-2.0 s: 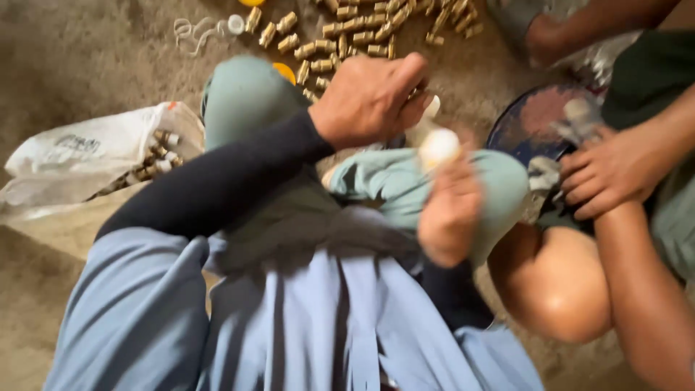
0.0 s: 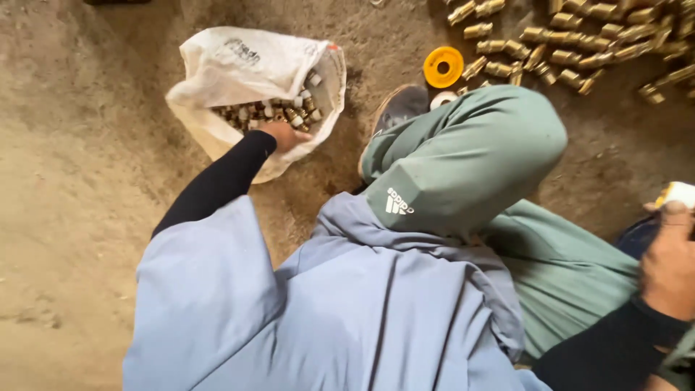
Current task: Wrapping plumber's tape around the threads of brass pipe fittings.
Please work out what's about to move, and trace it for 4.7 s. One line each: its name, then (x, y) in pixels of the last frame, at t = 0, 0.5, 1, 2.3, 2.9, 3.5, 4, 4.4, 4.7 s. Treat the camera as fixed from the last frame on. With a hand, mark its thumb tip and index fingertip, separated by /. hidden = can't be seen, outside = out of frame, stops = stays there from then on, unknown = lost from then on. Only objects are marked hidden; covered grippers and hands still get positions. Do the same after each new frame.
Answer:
white tape roll with yellow core: (675, 197) hidden hidden (610, 215) (627, 361) (562, 342) (605, 324) (586, 353) (596, 299)
white woven sack: (258, 100) (255, 92) (268, 65) (255, 63) stops
brass pipe fitting: hidden hidden hidden (551, 129) (565, 327) (591, 304) (566, 329) (577, 292) (547, 305)
left hand: (299, 133)/(287, 129) (249, 26)/(247, 28) (302, 142)/(295, 138) (534, 149)/(569, 116) (562, 331)/(600, 323) (587, 306)/(590, 298) (570, 320)/(583, 313) (584, 294)/(590, 283) (560, 300)/(559, 287)

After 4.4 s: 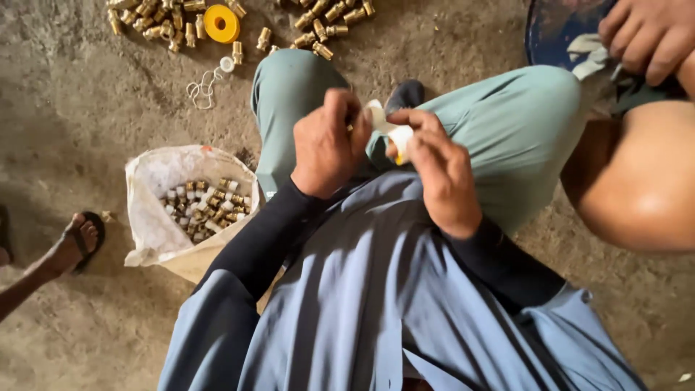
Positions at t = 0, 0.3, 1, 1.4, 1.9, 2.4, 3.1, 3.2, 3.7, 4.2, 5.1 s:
white tape roll with yellow core: (401, 143) (393, 106) (403, 46) (377, 60) (337, 40) (334, 61) (362, 59) (366, 63) (366, 58) (365, 88) (364, 152)
brass pipe fitting: (366, 116) (379, 144) (408, 218) hidden hidden hidden hidden hidden hidden hidden hidden
brass pipe fitting: (238, 52) (238, 52) (238, 52) (238, 52) (221, 48) (213, 78) hidden hidden hidden hidden hidden
brass pipe fitting: (264, 39) (264, 39) (264, 39) (264, 39) (264, 39) (264, 39) (264, 39) (264, 39) (219, 5) (355, 106) (349, 116)
left hand: (374, 112)/(359, 103) (383, 132)/(366, 126) (364, 182)/(368, 152) (188, 198)/(182, 197) (224, 54)/(222, 54) (180, 87)/(187, 82) (262, 64)/(252, 50) (271, 57)/(259, 46) (219, 10)/(223, 0) (358, 117)/(354, 59) (356, 114)/(347, 104)
right hand: (413, 139)/(392, 142) (414, 116)/(393, 101) (402, 51)/(401, 43) (378, 65)/(378, 62) (338, 44)/(340, 44) (354, 51)/(338, 64) (363, 58)/(357, 71) (364, 63)/(360, 74) (363, 73)/(361, 61) (367, 107)/(362, 93) (389, 161)/(383, 148)

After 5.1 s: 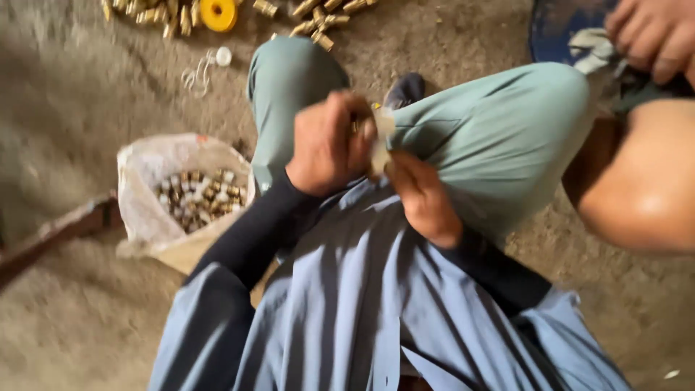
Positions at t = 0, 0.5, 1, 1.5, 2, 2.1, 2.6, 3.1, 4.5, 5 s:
white tape roll with yellow core: (380, 161) (406, 126) (366, 117) (347, 91) (377, 57) (377, 64) (332, 65) (344, 56) (375, 154) (391, 124)
brass pipe fitting: (367, 126) (367, 140) (362, 139) (347, 123) hidden hidden hidden hidden hidden hidden
brass pipe fitting: (266, 57) (266, 57) (266, 57) (266, 57) (266, 57) (266, 57) (234, 60) (181, 64) (360, 117) (376, 148)
left hand: (375, 124)/(366, 115) (377, 138)/(366, 123) (369, 139)/(350, 120) (351, 142)/(349, 113) (189, 168)/(189, 163) (196, 179)/(196, 181) (251, 59)/(250, 52) (166, 66)/(190, 78) (365, 122)/(360, 111) (376, 141)/(368, 128)
right hand: (406, 171)/(400, 157) (419, 140)/(402, 124) (388, 146)/(378, 128) (352, 98)/(351, 90) (377, 65)/(374, 64) (373, 66)/(372, 64) (333, 70)/(334, 70) (358, 55)/(344, 61) (395, 148)/(380, 151) (406, 135)/(386, 123)

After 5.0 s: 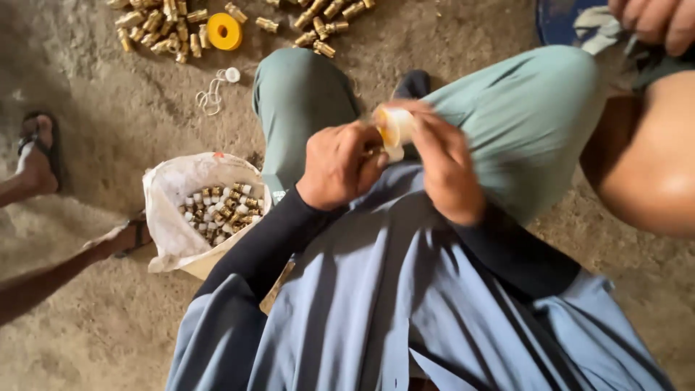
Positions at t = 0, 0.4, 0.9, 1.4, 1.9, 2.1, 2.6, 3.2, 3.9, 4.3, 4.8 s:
white tape roll with yellow core: (395, 126) (377, 112) (380, 96) (388, 67) (376, 57) (375, 57) (373, 48) (387, 87) (392, 136) (399, 121) (365, 95)
brass pipe fitting: (281, 70) (281, 70) (281, 70) (281, 70) (290, 67) (293, 66) (259, 46) (378, 110) (355, 91) (358, 101) (364, 118)
left hand: (381, 145)/(372, 133) (373, 140)/(363, 124) (386, 168)/(392, 136) (217, 200)/(213, 198) (299, 66)/(290, 50) (293, 67)/(287, 57) (258, 60)/(257, 26) (382, 129)/(376, 61) (367, 114)/(353, 88) (358, 101)/(349, 88) (363, 113)/(352, 101)
right hand: (411, 136)/(390, 125) (402, 129)/(386, 126) (390, 102)/(388, 92) (391, 68)/(391, 65) (374, 62)/(379, 57) (375, 59)/(380, 56) (371, 68)/(364, 59) (398, 92)/(380, 95) (396, 142)/(383, 138) (401, 126)/(383, 125) (393, 125)/(380, 112)

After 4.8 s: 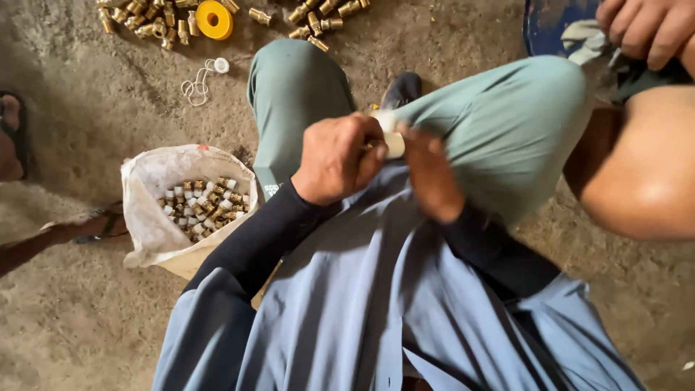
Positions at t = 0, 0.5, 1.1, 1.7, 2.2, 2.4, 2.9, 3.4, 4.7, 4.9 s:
white tape roll with yellow core: (383, 119) (404, 149) (398, 107) (398, 68) (367, 48) (374, 43) (366, 36) (378, 59) (386, 134) (372, 97)
brass pipe fitting: (383, 144) (377, 121) (390, 135) hidden hidden hidden hidden hidden hidden hidden
brass pipe fitting: (282, 37) (282, 37) (282, 37) (282, 37) (282, 37) (278, 34) (242, 1) outside (356, 47) (363, 74)
left hand: (383, 139)/(373, 126) (377, 117)/(363, 108) (389, 158)/(395, 114) (205, 147)/(200, 132) (276, 91)/(271, 77) (291, 80)/(286, 66) (260, 63)/(245, 52) (284, 62)/(291, 44) (362, 91)/(353, 82) (366, 103)/(358, 92)
right hand: (409, 152)/(396, 137) (408, 154)/(393, 151) (405, 127)/(400, 112) (397, 81)/(398, 82) (367, 55)/(370, 46) (373, 51)/(377, 43) (365, 43)/(367, 41) (375, 79)/(370, 68) (386, 141)/(377, 136) (397, 132)/(386, 113)

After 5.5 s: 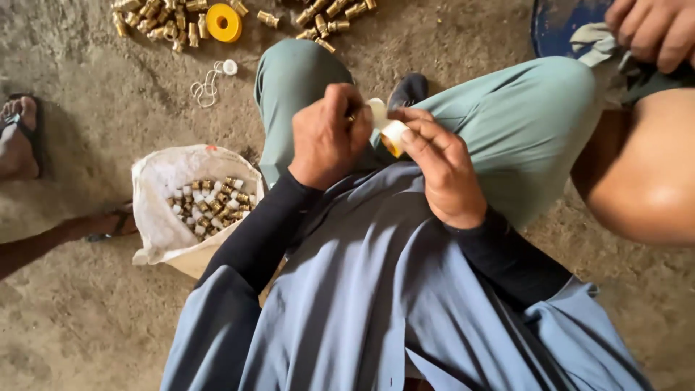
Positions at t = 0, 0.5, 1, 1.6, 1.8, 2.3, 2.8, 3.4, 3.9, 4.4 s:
white tape roll with yellow core: (394, 138) (388, 105) (426, 41) (399, 36) (402, 41) (400, 36) (403, 56) (409, 88) (415, 115) (390, 68)
brass pipe fitting: (368, 112) (378, 127) (394, 176) hidden hidden hidden hidden hidden hidden hidden
brass pipe fitting: (316, 96) (316, 96) (316, 96) (316, 96) (323, 95) (269, 55) (387, 96) (384, 106) (380, 87) (385, 106)
left hand: (371, 108)/(360, 101) (381, 138)/(374, 105) (358, 153)/(369, 131) (256, 125)/(254, 121) (317, 99)/(320, 86) (272, 60)/(270, 54) (389, 108)/(387, 51) (393, 126)/(384, 94) (382, 92)/(372, 75) (386, 106)/(374, 90)
right hand: (410, 134)/(394, 139) (391, 130)/(387, 118) (419, 44)/(425, 43) (397, 45)/(404, 38) (400, 49)/(406, 44) (405, 38)/(399, 48) (403, 67)/(390, 66) (408, 107)/(399, 97) (413, 124)/(399, 112) (412, 95)/(402, 81)

